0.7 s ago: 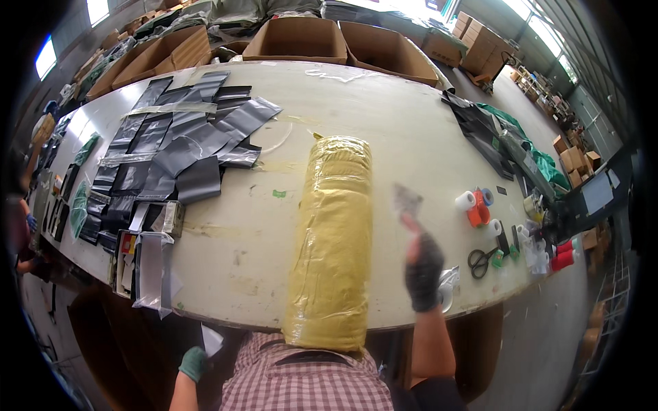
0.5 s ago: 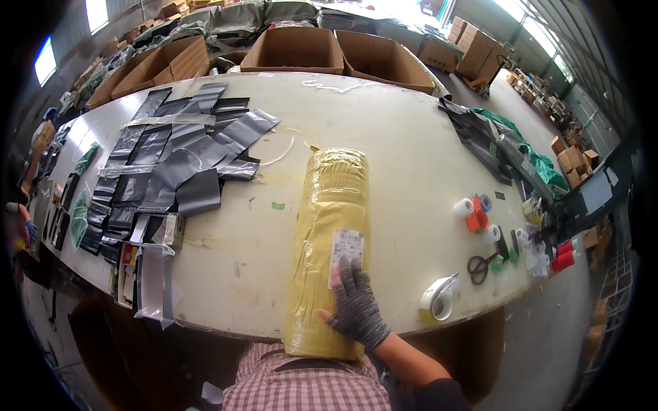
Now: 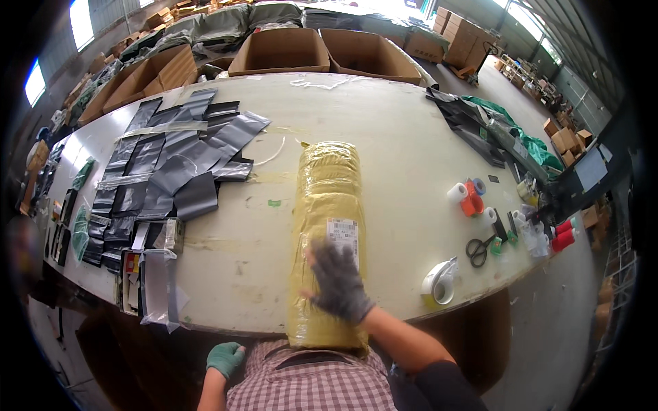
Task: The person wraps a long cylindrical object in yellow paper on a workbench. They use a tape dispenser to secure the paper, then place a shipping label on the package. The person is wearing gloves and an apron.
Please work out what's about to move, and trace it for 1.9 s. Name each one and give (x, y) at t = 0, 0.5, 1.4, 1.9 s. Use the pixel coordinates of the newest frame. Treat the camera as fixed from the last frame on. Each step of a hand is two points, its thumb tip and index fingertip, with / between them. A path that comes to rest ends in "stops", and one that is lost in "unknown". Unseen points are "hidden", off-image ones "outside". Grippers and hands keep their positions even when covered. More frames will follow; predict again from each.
yellow wrapped cylindrical package: (328, 244) (328, 244) (328, 243) (384, 254)
left hand: (244, 350)/(240, 352) (303, 303)/(301, 277) (290, 286)/(317, 290) (364, 369)/(382, 338)
right hand: (303, 292)/(313, 253) (321, 250)/(332, 222) (373, 316)/(345, 321) (406, 328)/(393, 316)

